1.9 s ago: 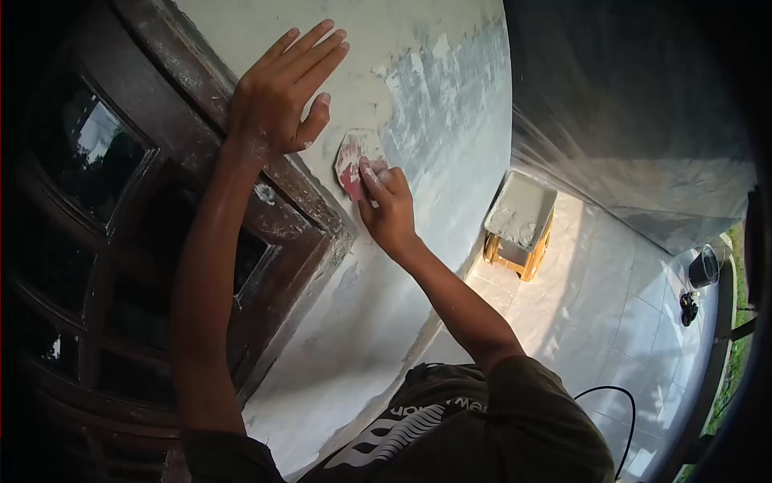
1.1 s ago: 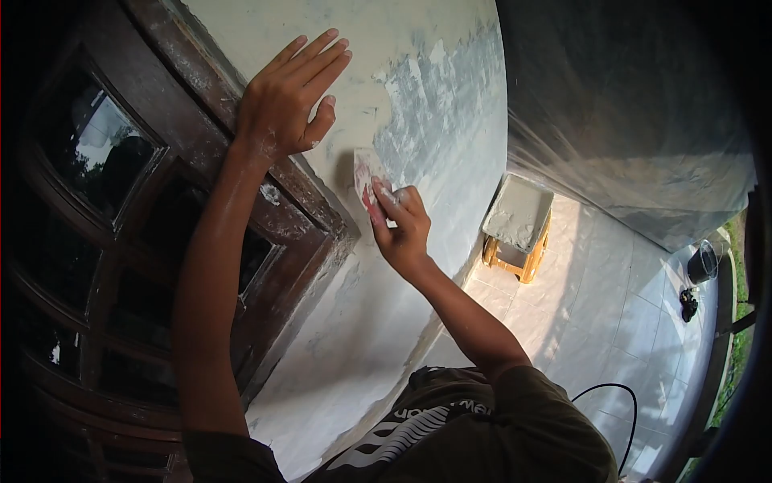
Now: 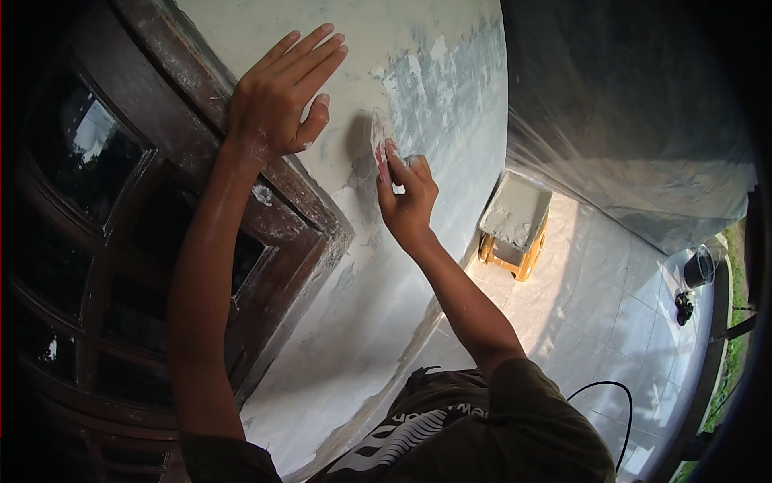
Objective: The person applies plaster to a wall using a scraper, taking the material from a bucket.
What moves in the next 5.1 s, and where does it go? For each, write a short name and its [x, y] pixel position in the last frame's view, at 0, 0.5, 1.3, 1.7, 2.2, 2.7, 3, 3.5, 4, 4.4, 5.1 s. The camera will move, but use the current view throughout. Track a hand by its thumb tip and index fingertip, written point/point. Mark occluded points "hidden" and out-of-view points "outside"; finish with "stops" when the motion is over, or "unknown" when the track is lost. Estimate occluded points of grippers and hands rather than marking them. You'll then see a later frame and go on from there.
red plaster-covered scraper: [380, 142] [368, 166] [362, 161] [391, 112] [390, 132] [364, 171] [353, 159] [372, 145] [376, 128] [383, 160] [391, 121]
right hand: [380, 175]/[384, 147] [371, 200]/[373, 168] [368, 193]/[367, 160] [391, 151]/[394, 118] [387, 166]/[391, 135] [370, 205]/[371, 174] [358, 191]/[356, 158] [373, 182]/[374, 155] [376, 167]/[380, 137] [381, 193]/[380, 157] [384, 154]/[388, 129]

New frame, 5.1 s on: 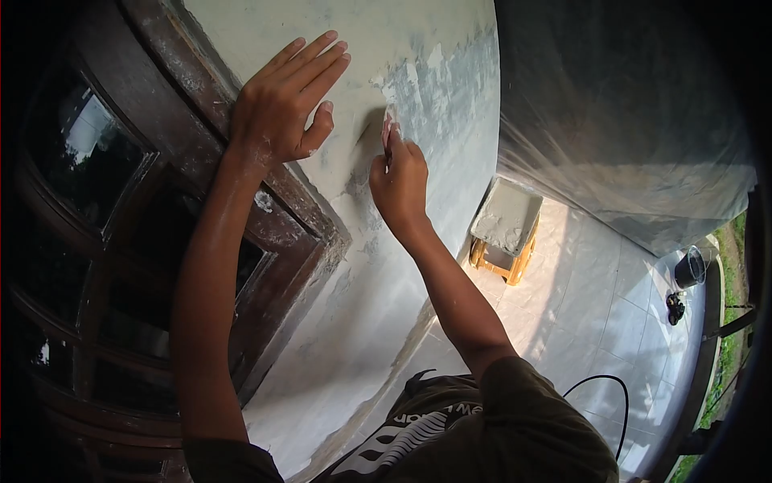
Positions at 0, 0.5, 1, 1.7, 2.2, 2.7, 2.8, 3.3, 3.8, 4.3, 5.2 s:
red plaster-covered scraper: [390, 129] [381, 164] [367, 209] [379, 154] [369, 180] [355, 205] [372, 144] [377, 152] [332, 254] [359, 145] [322, 251]
right hand: [382, 162]/[386, 138] [382, 202]/[381, 161] [373, 226]/[371, 198] [376, 194]/[378, 157] [369, 214]/[370, 179] [359, 231]/[359, 194] [369, 182]/[372, 146] [373, 195]/[374, 157] [344, 278]/[340, 245] [360, 182]/[362, 148] [336, 274]/[330, 242]

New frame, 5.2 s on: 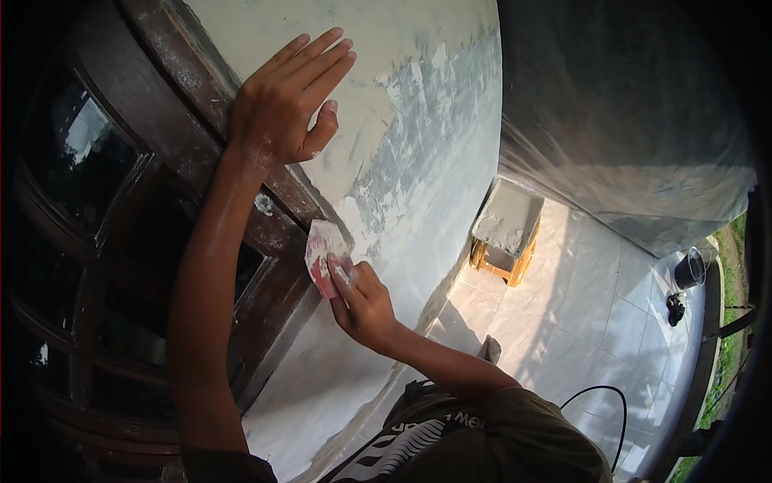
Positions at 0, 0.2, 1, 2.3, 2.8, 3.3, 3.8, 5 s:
red plaster-covered scraper: [324, 256] [355, 214] [379, 133] [352, 214] [363, 150] [368, 133] [426, 194] [517, 203]
right hand: [339, 280]/[333, 248] [359, 252]/[359, 215] [376, 181]/[380, 147] [357, 243]/[357, 209] [361, 194]/[366, 159] [368, 176]/[372, 140] [432, 216]/[420, 209] [520, 211]/[517, 207]

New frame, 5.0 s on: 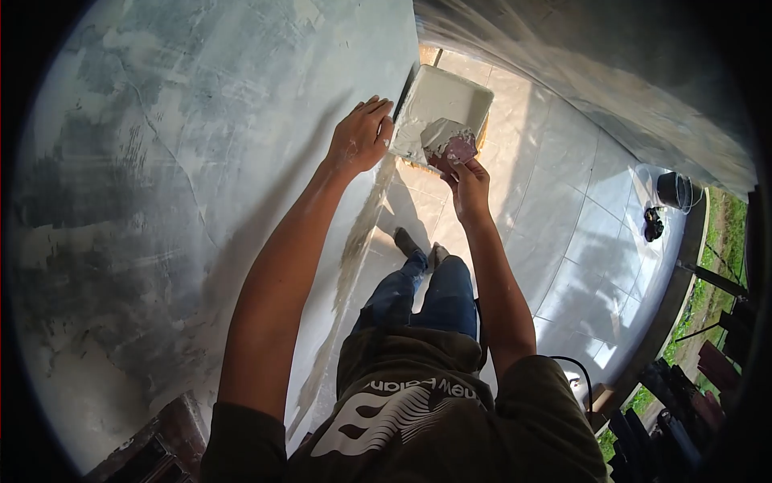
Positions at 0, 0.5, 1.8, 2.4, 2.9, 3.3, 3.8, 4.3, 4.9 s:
red plaster-covered scraper: [449, 145] [449, 162] [441, 180] [462, 172] [463, 200] [466, 171] [449, 157] [439, 159] [448, 152]
left hand: [389, 119]/[392, 107] [405, 164]/[405, 156] unknown
right hand: [455, 160]/[451, 151] [447, 179]/[445, 174] [440, 192]/[439, 187] [462, 181]/[462, 180] [463, 205]/[462, 203] [473, 175]/[469, 171] [461, 160]/[458, 157] [452, 159]/[449, 157] [455, 157]/[460, 153]

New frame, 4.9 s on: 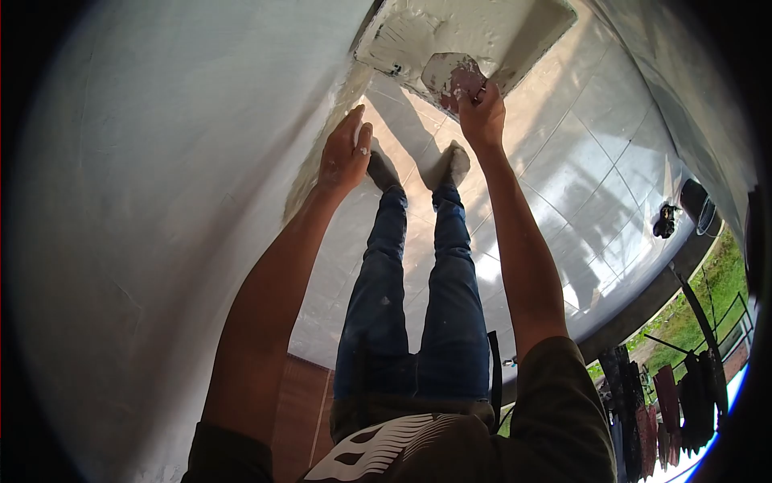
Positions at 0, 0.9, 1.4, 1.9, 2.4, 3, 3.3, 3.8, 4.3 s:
red plaster-covered scraper: [452, 80] [389, 54] [388, 47] [403, 22] outside hidden hidden hidden hidden
left hand: [367, 126]/[360, 107] [349, 130]/[344, 113] [343, 135]/[337, 119] unknown
right hand: [463, 92]/[473, 85] [391, 67]/[401, 63] [389, 61]/[396, 52] [399, 34]/[412, 26] [479, 19]/[489, 4] unknown

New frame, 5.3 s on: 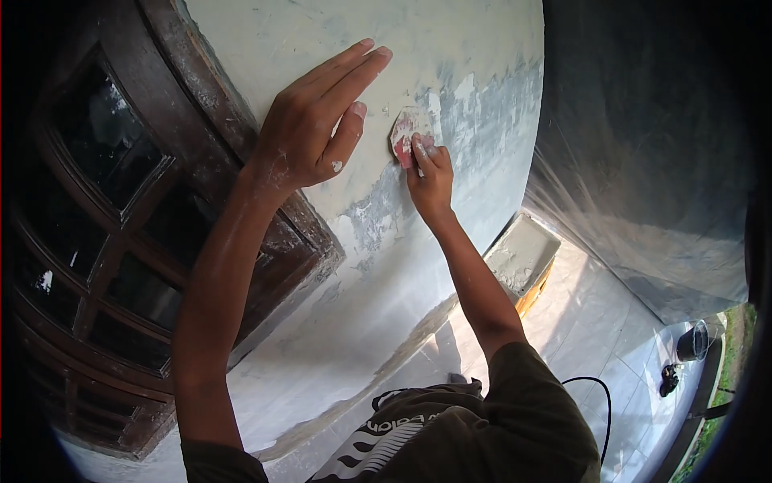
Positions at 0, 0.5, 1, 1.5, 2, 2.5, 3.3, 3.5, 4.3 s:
red plaster-covered scraper: [411, 136] [420, 135] [383, 184] [364, 193] [350, 168] [370, 153] [389, 148] [384, 131] [356, 199]
left hand: [352, 102]/[383, 57] [368, 79]/[401, 42] [361, 82]/[392, 49] [356, 74]/[386, 50] [346, 73]/[373, 50] [349, 78]/[368, 53] [349, 95]/[362, 68] [349, 86]/[364, 60] [357, 97]/[371, 71]
right hand: [411, 160]/[413, 138] [418, 168]/[422, 141] [385, 210]/[389, 184] [368, 213]/[372, 183] [353, 198]/[358, 167] [368, 184]/[373, 155] [384, 184]/[390, 154] [382, 169]/[388, 140] [361, 230]/[362, 197]

